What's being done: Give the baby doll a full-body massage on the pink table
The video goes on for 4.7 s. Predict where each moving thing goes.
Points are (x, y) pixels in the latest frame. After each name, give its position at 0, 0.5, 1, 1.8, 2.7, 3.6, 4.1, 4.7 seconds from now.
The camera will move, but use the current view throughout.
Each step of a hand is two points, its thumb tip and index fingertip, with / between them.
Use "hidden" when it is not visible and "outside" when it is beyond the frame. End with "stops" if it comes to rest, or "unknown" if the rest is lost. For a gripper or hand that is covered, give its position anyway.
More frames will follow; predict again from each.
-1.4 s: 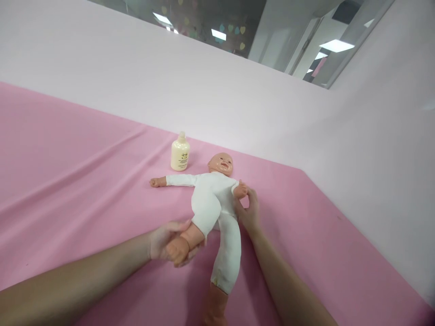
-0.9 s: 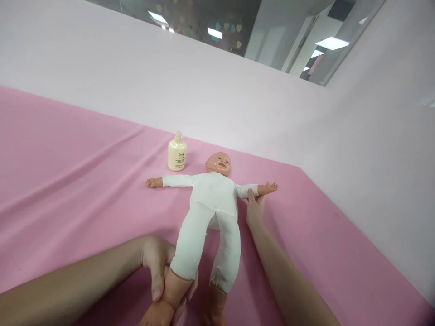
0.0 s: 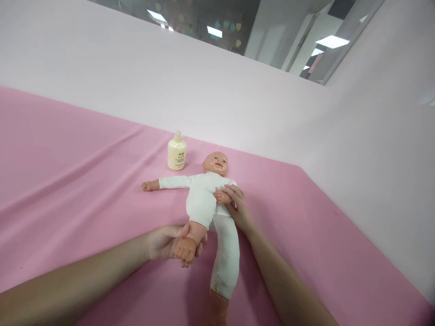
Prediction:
left hand: (188, 224)/(205, 240) (176, 299)/(189, 308) (171, 222)/(182, 247) (180, 255)/(196, 275) (182, 219)/(192, 246) (186, 235)/(197, 267) (185, 208)/(195, 236) (186, 207)/(197, 233)
right hand: (224, 199)/(221, 190) (242, 190)/(259, 181) (242, 189)/(250, 179) (245, 190)/(257, 180) (234, 196)/(237, 182) (237, 191)/(238, 182) (232, 196)/(235, 185) (227, 201)/(224, 190)

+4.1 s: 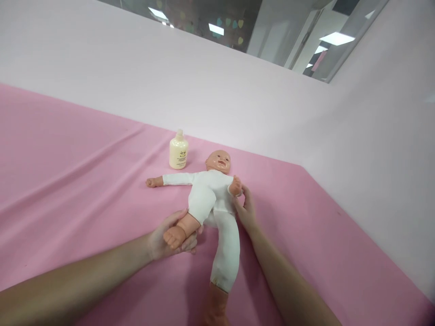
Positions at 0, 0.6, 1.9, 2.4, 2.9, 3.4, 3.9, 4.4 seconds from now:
left hand: (187, 206)/(197, 233) (188, 204)/(199, 230) (190, 207)/(202, 232) (180, 257)/(203, 273) (164, 278)/(189, 293) (187, 204)/(197, 224) stops
right hand: (234, 195)/(236, 184) (229, 199)/(226, 188) (228, 199)/(226, 187) (248, 188)/(256, 178) unknown

